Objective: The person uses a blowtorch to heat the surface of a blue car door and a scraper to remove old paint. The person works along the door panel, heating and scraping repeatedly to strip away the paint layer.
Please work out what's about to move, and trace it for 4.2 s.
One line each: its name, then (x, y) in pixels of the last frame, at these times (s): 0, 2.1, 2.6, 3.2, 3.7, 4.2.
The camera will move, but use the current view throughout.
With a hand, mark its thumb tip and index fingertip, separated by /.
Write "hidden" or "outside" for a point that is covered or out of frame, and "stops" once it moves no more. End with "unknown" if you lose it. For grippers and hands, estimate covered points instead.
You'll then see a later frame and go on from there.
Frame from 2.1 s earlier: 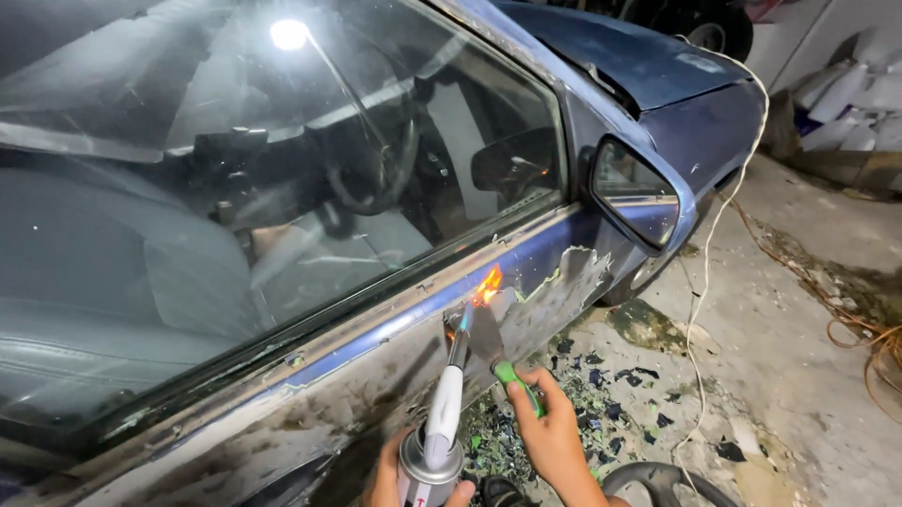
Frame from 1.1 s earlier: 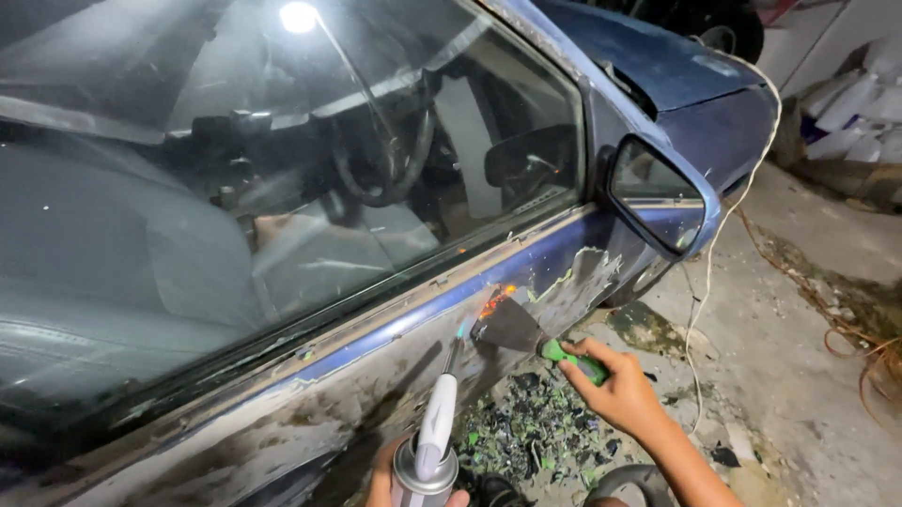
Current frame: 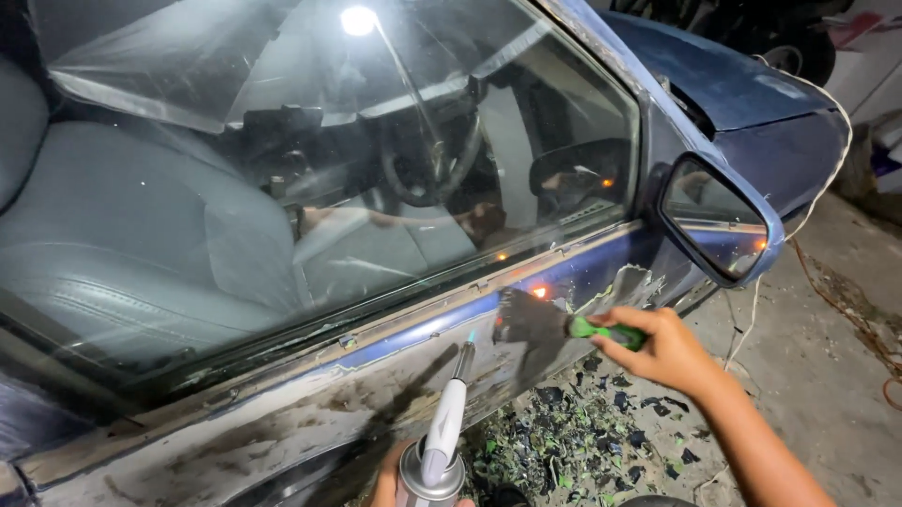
butane blowtorch with white head: (443, 437) hidden (417, 442) (482, 432) (527, 425) (495, 455)
green-handled metal scraper: (571, 325) hidden (565, 433) (558, 398) (563, 389) (547, 413)

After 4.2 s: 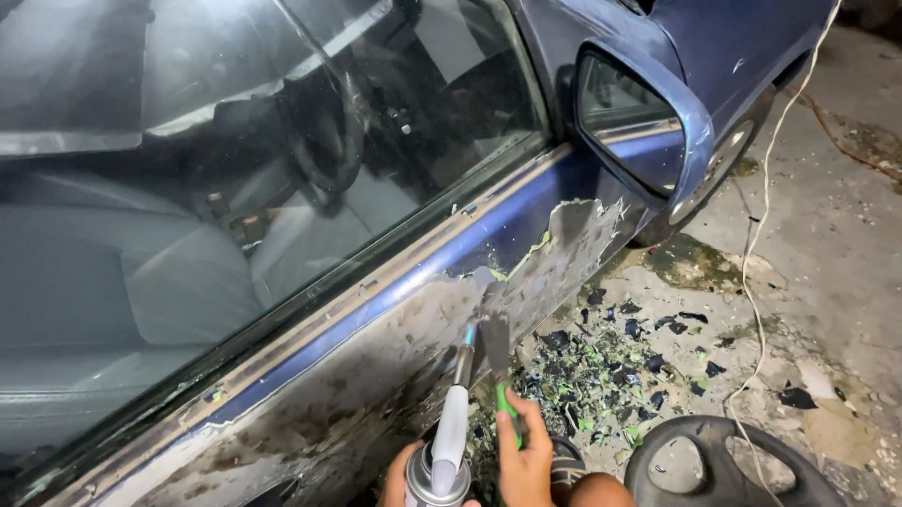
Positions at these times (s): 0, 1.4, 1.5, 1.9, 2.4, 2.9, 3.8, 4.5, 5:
butane blowtorch with white head: (448, 442) (464, 415) (464, 412) (466, 408) (465, 398) (515, 390) (505, 381) (480, 403) (479, 403)
green-handled metal scraper: (500, 383) (514, 364) (516, 361) (510, 353) (556, 359) (575, 352) (569, 370) (515, 373) (507, 357)
left hand: (483, 492)/(423, 446) (493, 467)/(433, 422) (491, 469)/(432, 422) (494, 471)/(433, 415) (501, 446)/(444, 405) (539, 429)/(489, 390) (527, 420)/(480, 380) (506, 440)/(461, 405) (501, 441)/(460, 407)
right hand: (500, 413)/(494, 400) (518, 394)/(511, 383) (518, 394)/(511, 383) (508, 383)/(507, 366) (551, 390)/(561, 367) (578, 387)/(583, 364) (579, 404)/(582, 379) (519, 408)/(517, 386) (509, 388)/(509, 367)

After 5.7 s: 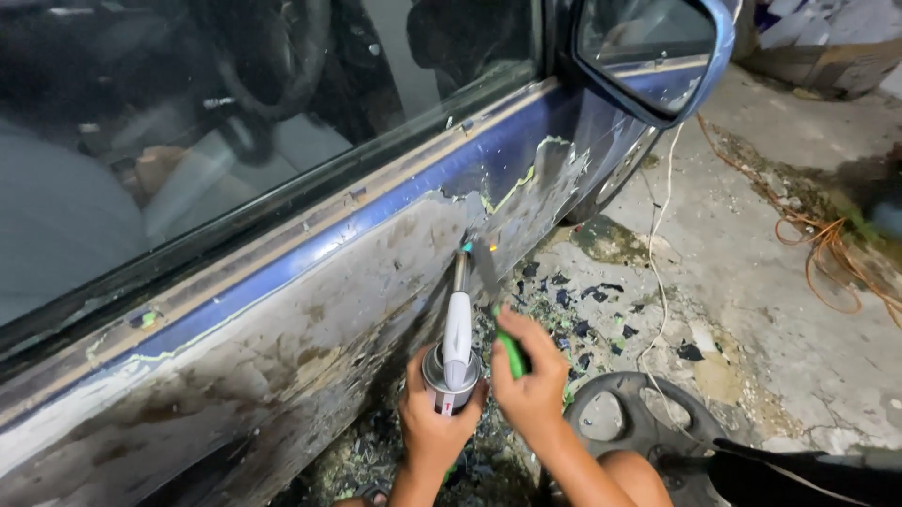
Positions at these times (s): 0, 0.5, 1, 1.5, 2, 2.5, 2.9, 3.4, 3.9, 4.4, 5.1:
green-handled metal scraper: (496, 307) (501, 295) (501, 299) (500, 301) (510, 288) (514, 286) (503, 287) (499, 274) (507, 261) (568, 239) (500, 303)
left hand: (484, 383)/(438, 350) (482, 386)/(437, 350) (479, 385)/(433, 351) (480, 385)/(432, 349) (483, 387)/(434, 349) (479, 384)/(431, 348) (479, 384)/(428, 347) (481, 385)/(428, 349) (488, 386)/(438, 350) (487, 388)/(441, 348) (473, 383)/(419, 346)
right hand: (500, 343)/(496, 318) (505, 325)/(502, 305) (503, 328)/(500, 304) (501, 333)/(500, 312) (511, 314)/(509, 298) (518, 312)/(516, 298) (505, 316)/(503, 299) (497, 301)/(494, 286) (511, 287)/(499, 276) (594, 248)/(589, 235) (509, 342)/(508, 319)

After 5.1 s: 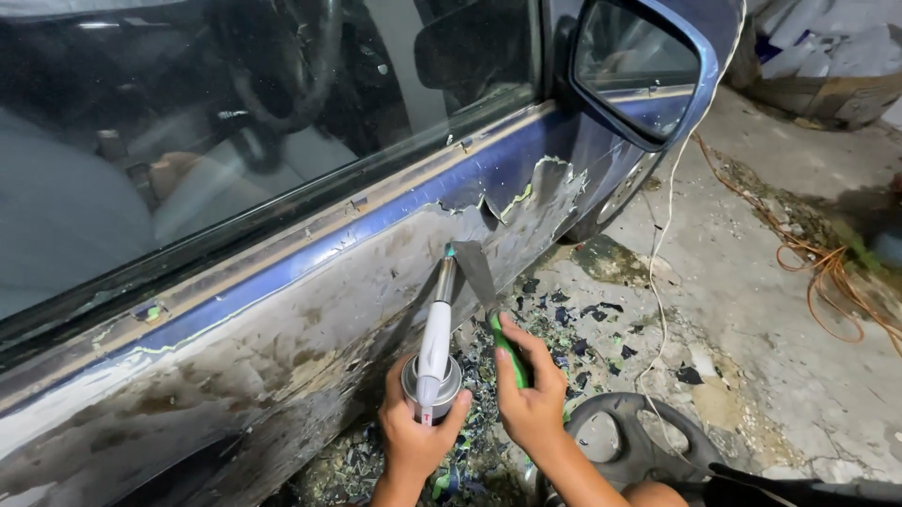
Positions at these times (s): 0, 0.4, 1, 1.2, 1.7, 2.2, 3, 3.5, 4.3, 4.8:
green-handled metal scraper: (493, 315) (497, 283) (484, 295) (477, 305) (475, 300) (499, 291) (511, 289) (504, 288) (504, 304) (501, 299)
right hand: (500, 355)/(500, 332) (506, 312)/(504, 290) (492, 328)/(490, 307) (486, 339)/(484, 326) (483, 336)/(479, 323) (507, 321)/(505, 312) (519, 316)/(513, 307) (508, 314)/(505, 297) (508, 332)/(502, 319) (502, 329)/(497, 317)

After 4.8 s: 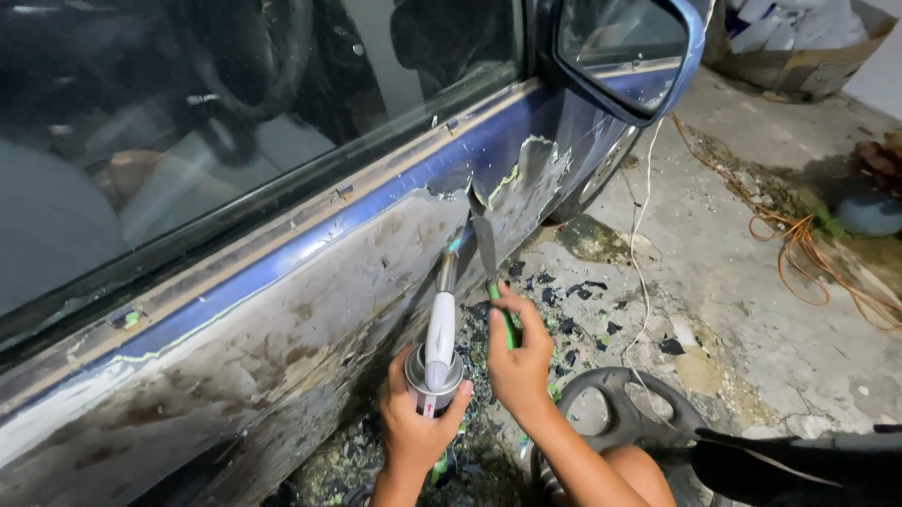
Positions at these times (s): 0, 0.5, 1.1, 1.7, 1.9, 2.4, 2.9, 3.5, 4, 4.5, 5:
butane blowtorch with white head: (440, 346) (435, 347) (442, 347) (460, 331) (487, 304) (501, 283) (503, 284) (493, 283) (489, 282) (494, 282) (500, 280)
green-handled metal scraper: (493, 284) (498, 274) (518, 263) (528, 270) (550, 273) (598, 282) stops
left hand: (465, 385)/(417, 348) (460, 385)/(412, 350) (470, 385)/(424, 348) (489, 371)/(445, 333) (517, 344)/(467, 310) (533, 315)/(476, 289) (539, 316)/(481, 288) (531, 314)/(474, 287) (528, 313)/(468, 288) (532, 314)/(471, 287) (536, 313)/(475, 285)
right hand: (496, 314)/(490, 303) (500, 300)/(497, 287) (525, 287)/(523, 275) (530, 288)/(522, 290) (549, 291)/(545, 297) (599, 305)/(595, 305) (607, 310)/(602, 311) stops

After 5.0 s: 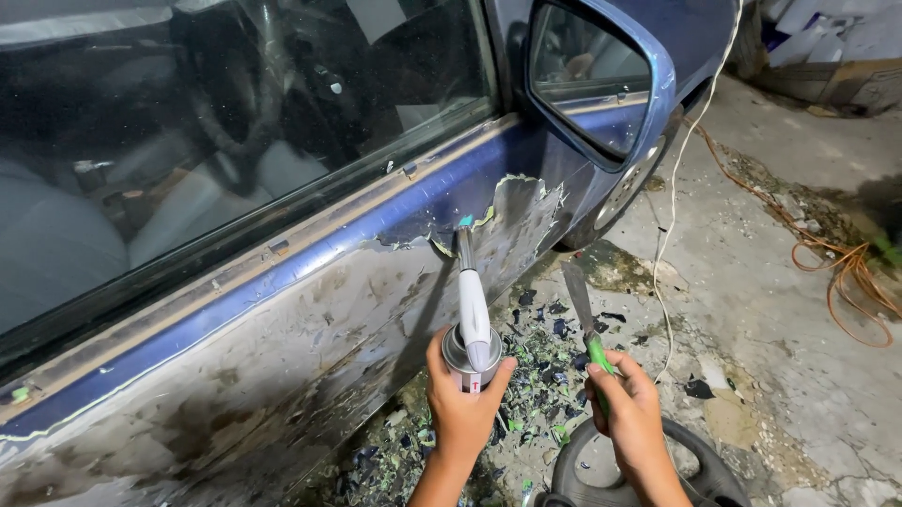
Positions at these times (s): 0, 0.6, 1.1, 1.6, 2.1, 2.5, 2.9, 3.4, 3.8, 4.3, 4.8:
butane blowtorch with white head: (475, 327) (484, 321) (494, 316) (496, 316) (472, 328) (450, 366) (414, 402) (395, 406) (410, 405) (409, 398) (400, 396)
green-handled metal scraper: (591, 335) (599, 340) (609, 341) (607, 340) (587, 338) (528, 343) (484, 337) (480, 315) (478, 305) (484, 295) (460, 296)
left hand: (512, 366)/(449, 332) (521, 360)/(459, 326) (529, 354)/(467, 321) (531, 355)/(470, 319) (508, 368)/(445, 332) (486, 406)/(425, 360) (447, 438)/(396, 390) (429, 445)/(383, 396) (441, 448)/(392, 396) (441, 438)/(392, 388) (435, 437)/(387, 386)
right hand: (592, 366)/(588, 365) (598, 370)/(593, 367) (609, 372)/(605, 370) (608, 370)/(600, 366) (587, 367)/(584, 366) (531, 380)/(537, 354) (486, 372)/(486, 356) (480, 345)/(480, 335) (479, 328)/(478, 323) (484, 322)/(485, 314) (457, 325)/(456, 321)

